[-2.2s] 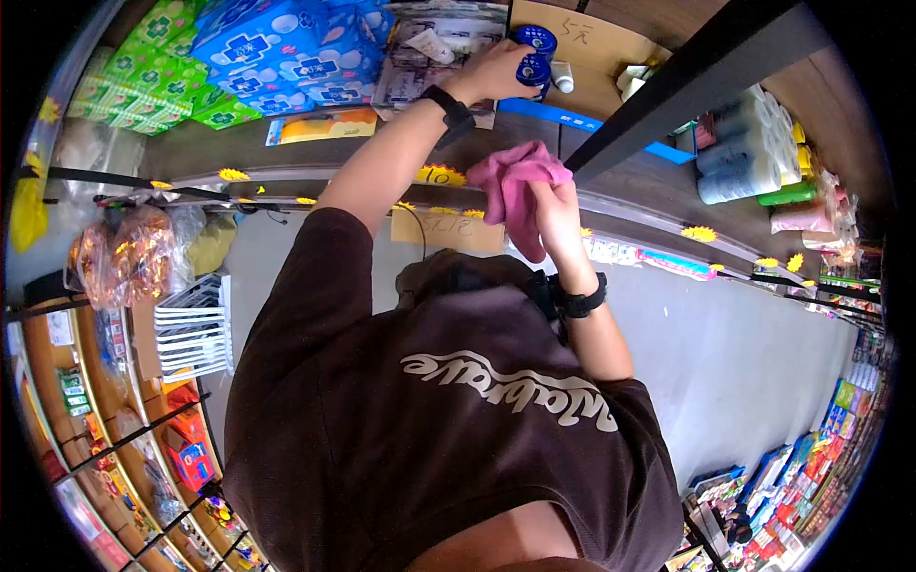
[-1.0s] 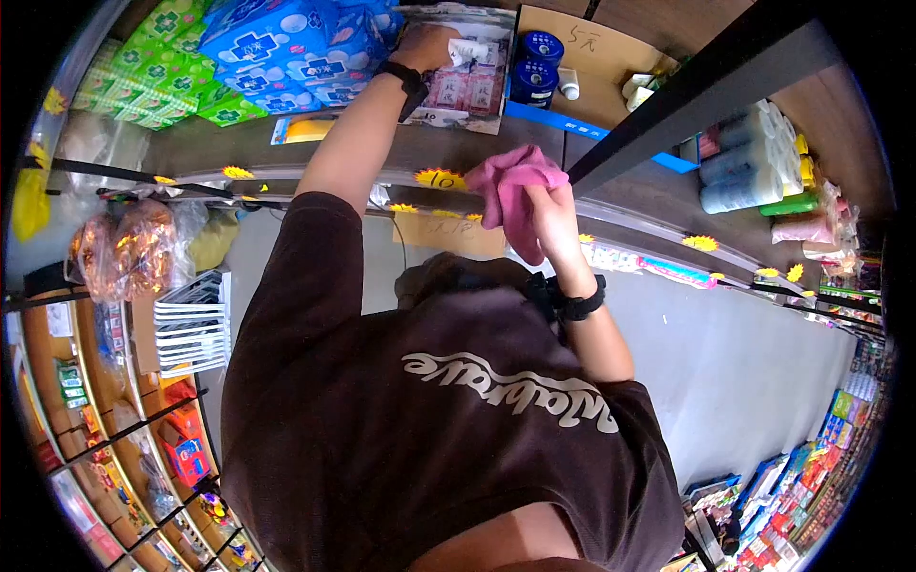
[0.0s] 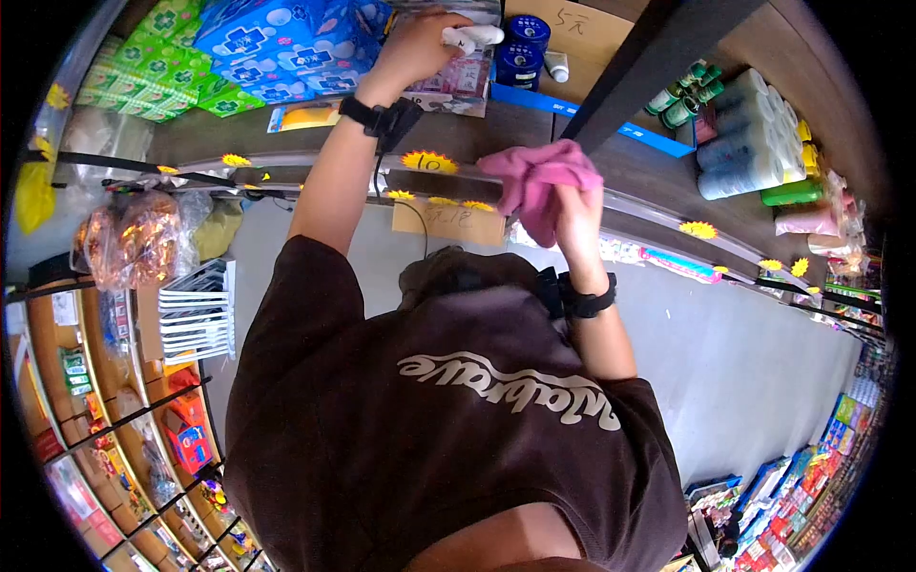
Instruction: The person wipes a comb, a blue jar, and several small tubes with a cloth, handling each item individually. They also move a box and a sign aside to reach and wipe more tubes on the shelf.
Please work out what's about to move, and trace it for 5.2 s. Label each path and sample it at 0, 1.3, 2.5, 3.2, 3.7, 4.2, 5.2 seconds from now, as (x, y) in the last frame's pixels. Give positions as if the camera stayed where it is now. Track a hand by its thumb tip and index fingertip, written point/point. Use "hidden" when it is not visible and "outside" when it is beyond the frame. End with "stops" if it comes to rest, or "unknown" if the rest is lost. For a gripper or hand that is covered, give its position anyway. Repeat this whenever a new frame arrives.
pink cloth: (538, 183) (646, 157) (693, 197) (690, 192) (698, 183) (710, 192) (705, 191)
small white tube with yellow print: (458, 40) (507, 105) (709, 138) (709, 151) (675, 85) (676, 110) (676, 110)
small white tube with printed label: (482, 34) hidden (714, 171) (693, 167) (664, 112) (660, 110) (652, 107)
left hand: (471, 46)/(479, 23) (508, 112)/(514, 91) (691, 138)/(682, 131) (695, 156)/(685, 141) (655, 75)/(635, 59) (600, 76)/(591, 57) (585, 49)/(562, 52)
right hand: (557, 171)/(545, 166) (681, 128)/(674, 119) (700, 174)/(699, 159) (701, 164)/(705, 140) (711, 158)/(705, 150) (720, 167)/(716, 155) (717, 169)/(710, 160)

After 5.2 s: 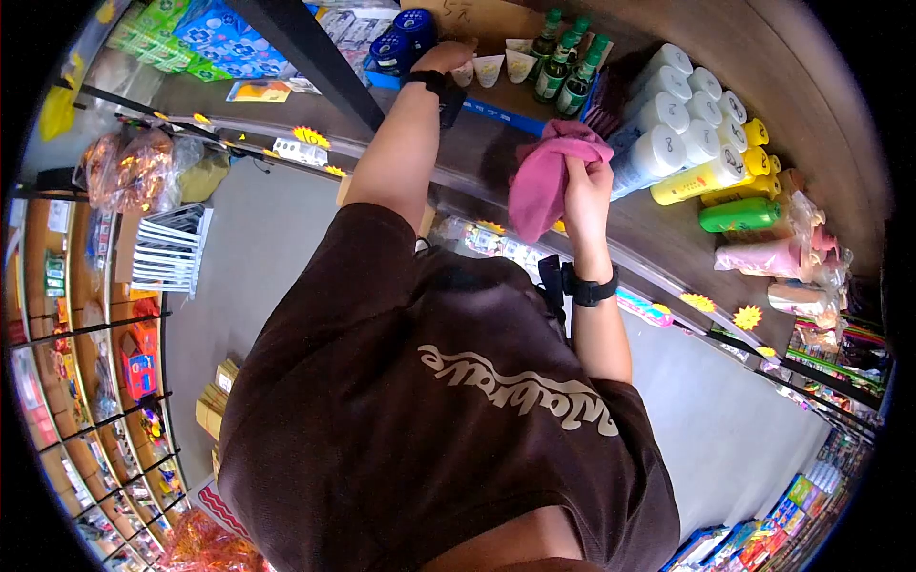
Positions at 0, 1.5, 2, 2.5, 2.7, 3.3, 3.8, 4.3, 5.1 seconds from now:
pink cloth: (551, 172) (557, 143) (584, 157) (570, 160) (572, 161) (561, 151) (540, 154) (551, 163) (536, 172)
small white tube with flower print: hidden (571, 96) (586, 123) (581, 129) (572, 126) (544, 119) (520, 113) (542, 109) (542, 136)
left hand: (478, 38)/(466, 44) (537, 98)/(552, 88) (524, 154)/(528, 137) (534, 126)/(544, 114) (538, 141)/(543, 131) (542, 147)/(548, 120) (502, 102)/(504, 102) (509, 101)/(514, 110) (523, 131)/(523, 122)
right hand: (569, 146)/(563, 136) (604, 117)/(590, 96) (627, 132)/(627, 116) (565, 143)/(600, 123) (596, 136)/(600, 124) (557, 146)/(580, 115) (536, 147)/(550, 116) (563, 152)/(578, 124) (541, 157)/(553, 135)

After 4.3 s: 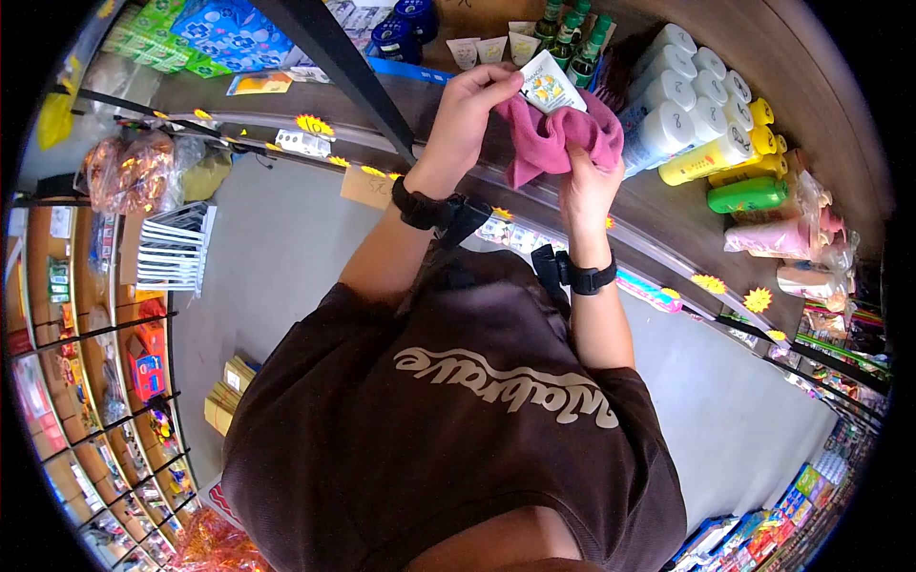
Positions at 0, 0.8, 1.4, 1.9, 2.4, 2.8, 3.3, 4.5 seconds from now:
pink cloth: (561, 139) (546, 149) (558, 145) (545, 150) (549, 144) (545, 140) hidden (527, 147)
small white tube with flower print: (550, 86) (549, 115) (545, 82) (475, 9) (470, 10) (466, 11) (462, 12) (454, 8)
left hand: (517, 77)/(522, 86) (531, 107)/(531, 99) (522, 57)/(526, 50) outside (459, 3)/(455, 3) (456, 7)/(454, 6) (452, 7)/outside (459, 30)/(463, 23)
right hand: (573, 128)/(587, 100) (551, 133)/(562, 112) (567, 137)/(573, 123) (554, 143)/(555, 127) (555, 139)/(556, 123) (552, 135)/(554, 120) unknown

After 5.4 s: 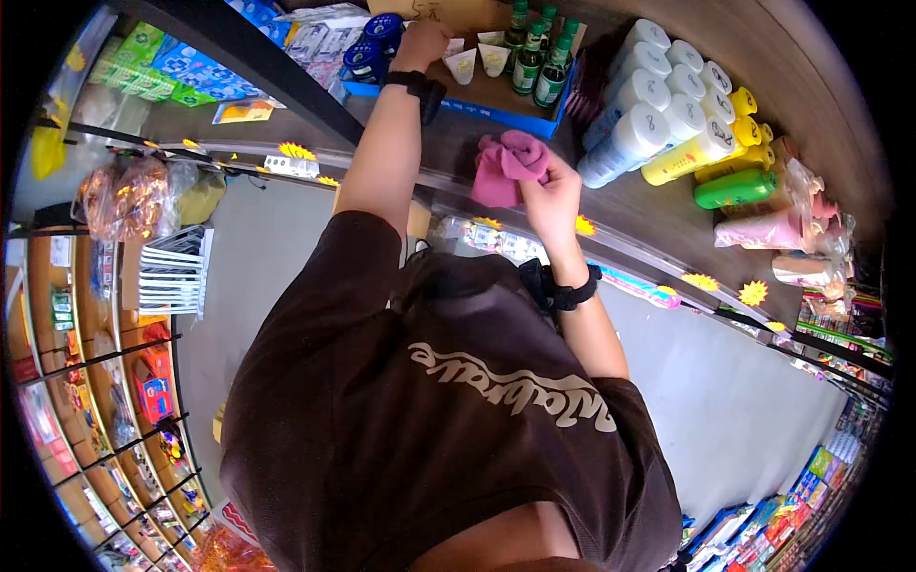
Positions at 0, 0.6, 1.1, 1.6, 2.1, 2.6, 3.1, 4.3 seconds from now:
small white tube with yellow print: (461, 66) (452, 68) (423, 48) (422, 48) hidden hidden hidden (412, 48)
left hand: (446, 32)/(449, 30) (435, 52)/(444, 46) (414, 37)/(418, 31) (415, 35)/(421, 28) (448, 33)/(453, 22) (452, 28)/(460, 25) (457, 24)/(460, 14) (471, 38)/(478, 34)

